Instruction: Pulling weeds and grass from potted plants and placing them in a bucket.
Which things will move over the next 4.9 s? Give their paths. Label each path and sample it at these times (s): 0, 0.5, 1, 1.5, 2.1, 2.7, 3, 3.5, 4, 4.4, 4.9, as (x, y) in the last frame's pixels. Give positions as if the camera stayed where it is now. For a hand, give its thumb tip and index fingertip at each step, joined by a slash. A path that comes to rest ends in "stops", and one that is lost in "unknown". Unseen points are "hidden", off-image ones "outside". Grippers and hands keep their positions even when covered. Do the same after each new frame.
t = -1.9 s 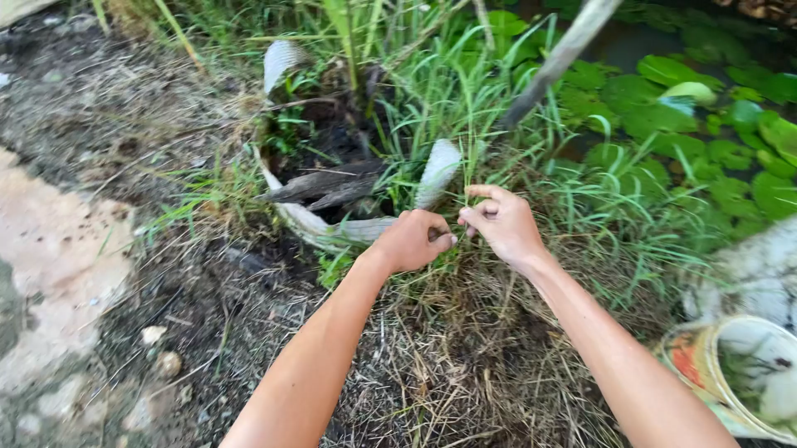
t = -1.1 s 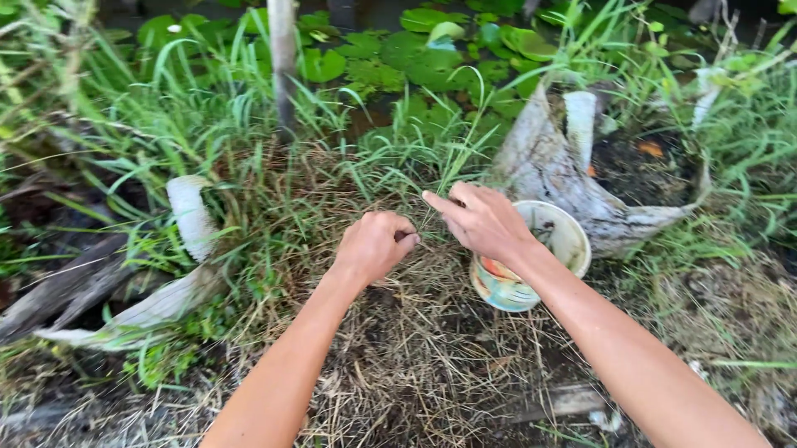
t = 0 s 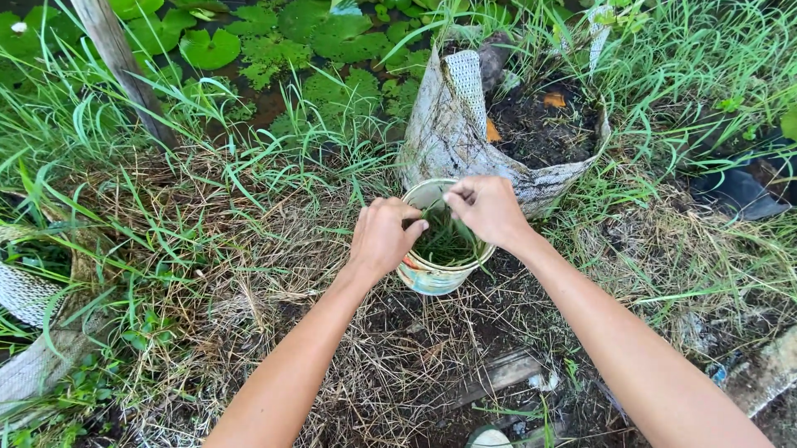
short thin grass stalk: hidden hidden hidden hidden hidden hidden hidden hidden (65, 248) (62, 226) (154, 142)
left hand: (422, 226)/(418, 215) (390, 232)/(389, 218) (386, 233)/(392, 214) (365, 247)/(370, 215) (251, 277)/(249, 280) (99, 314)/(93, 313) (98, 289)/(84, 289) (90, 273)/(94, 272) (68, 265)/(76, 269) (37, 241)/(35, 229) (156, 215)/(160, 219)
right hand: (449, 198)/(448, 201) (418, 235)/(418, 232) (425, 252)/(426, 245) (403, 200)/(418, 199) (284, 246)/(295, 234) (164, 287)/(164, 273) (135, 278)/(131, 272) (119, 273)/(121, 271) (117, 269)/(124, 282) (89, 237)/(101, 240) (152, 196)/(158, 197)

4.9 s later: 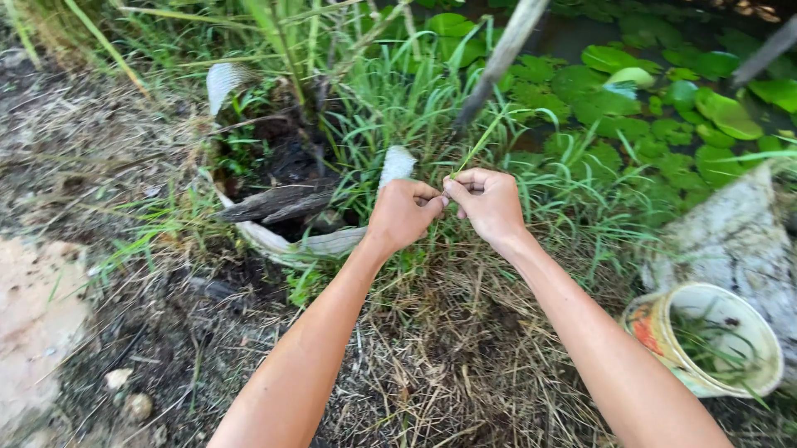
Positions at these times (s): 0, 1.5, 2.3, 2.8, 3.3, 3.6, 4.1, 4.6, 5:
left hand: (444, 200)/(439, 203) (611, 297)/(611, 287) (559, 281)/(558, 275) (492, 295)/(491, 284) (489, 293)/(482, 281) (480, 290)/(471, 273) (478, 286)/(481, 278) (532, 268)/(537, 262) (571, 282)/(580, 271)
right hand: (447, 185)/(446, 186) (655, 320)/(653, 311) (625, 280)/(631, 274) (523, 298)/(528, 293) (524, 300)/(524, 297) (518, 304)/(522, 303) (525, 312)/(522, 314) (546, 270)/(549, 264) (622, 283)/(619, 275)

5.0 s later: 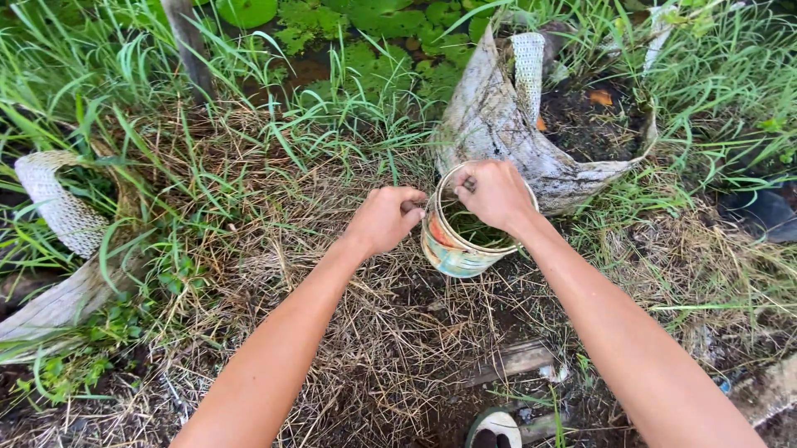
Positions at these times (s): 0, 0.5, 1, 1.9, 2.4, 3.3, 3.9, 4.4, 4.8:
left hand: (419, 213)/(424, 198) (401, 221)/(404, 206) (348, 238)/(353, 234) (341, 237)/(344, 234) (349, 242)/(344, 238) (381, 194)/(381, 186) (451, 207)/(454, 193) (406, 204)/(406, 188) (334, 237)/(335, 230)
right hand: (463, 192)/(457, 185) (482, 186)/(477, 183) (391, 213)/(390, 213) (383, 230)/(377, 233) (393, 234)/(389, 230) (402, 188)/(405, 180) (485, 206)/(481, 201) (446, 190)/(447, 183) (382, 239)/(386, 235)

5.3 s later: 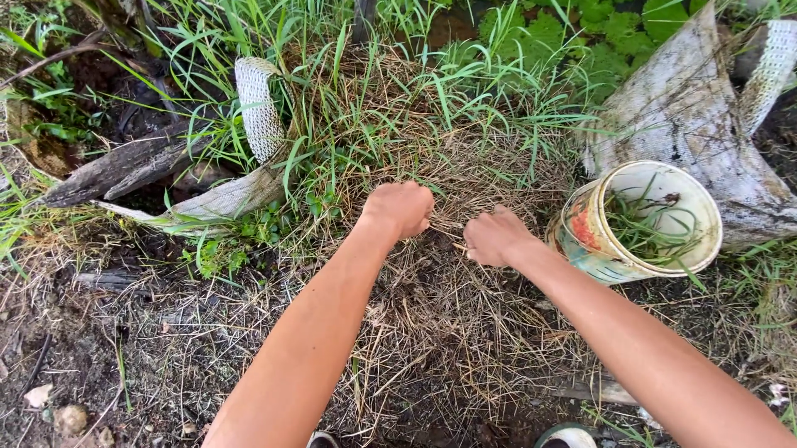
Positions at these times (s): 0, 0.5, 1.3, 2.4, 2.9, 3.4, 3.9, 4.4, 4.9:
left hand: (421, 222)/(420, 220) (439, 223)/(438, 220) (398, 226)/(390, 212) (354, 228)/(356, 212) (367, 223)/(367, 208) (452, 208)/(453, 196) (565, 226)/(568, 220) (552, 215)/(545, 200) (586, 211)/(568, 186)
right hand: (475, 253)/(488, 257) (516, 193)/(517, 195) (452, 212)/(457, 216) (397, 236)/(393, 237) (408, 217)/(406, 215) (475, 204)/(475, 197) (623, 213)/(619, 206) (655, 230)/(649, 217) (689, 214)/(691, 200)

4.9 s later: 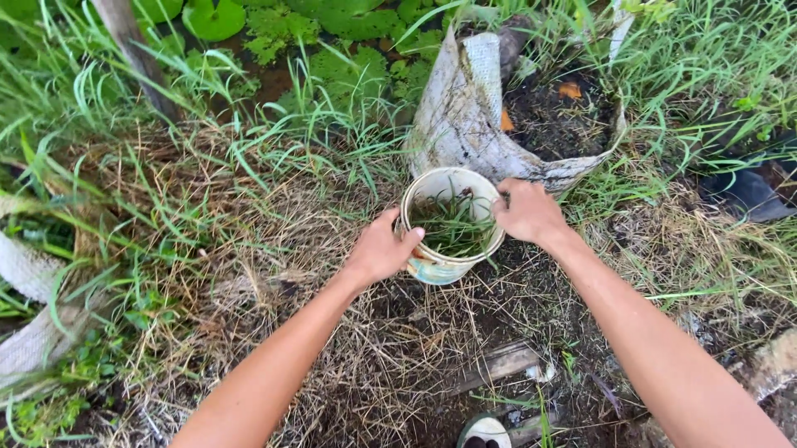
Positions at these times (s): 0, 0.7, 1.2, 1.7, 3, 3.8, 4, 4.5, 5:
left hand: (419, 233)/(405, 213) (434, 128)/(413, 108) outside unknown
right hand: (498, 205)/(499, 191) (549, 113)/(538, 110) outside unknown

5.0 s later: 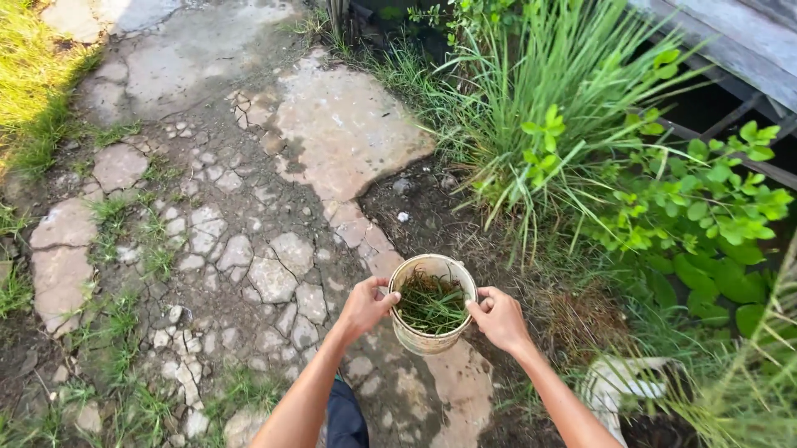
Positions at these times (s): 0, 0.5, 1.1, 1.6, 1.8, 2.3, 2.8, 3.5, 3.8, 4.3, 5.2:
left hand: (397, 295)/(391, 285) (354, 228)/(356, 220) (371, 192)/(374, 190) (425, 183)/(427, 182) (436, 177)/(438, 175) (445, 164)/(447, 162) (458, 149)/(462, 146) (496, 154)/(496, 146) (495, 166)/(493, 160) (504, 170)/(505, 165) (502, 213)/(508, 209)
right hand: (469, 303)/(476, 295) (417, 241)/(428, 238) (433, 204)/(438, 203) (480, 196)/(486, 196) (492, 192)/(498, 191) (493, 189)/(502, 190) (500, 172)/(511, 176) (534, 181)/(541, 184) (534, 189)/(540, 193) (538, 197)/(547, 203) (525, 248)/(536, 256)

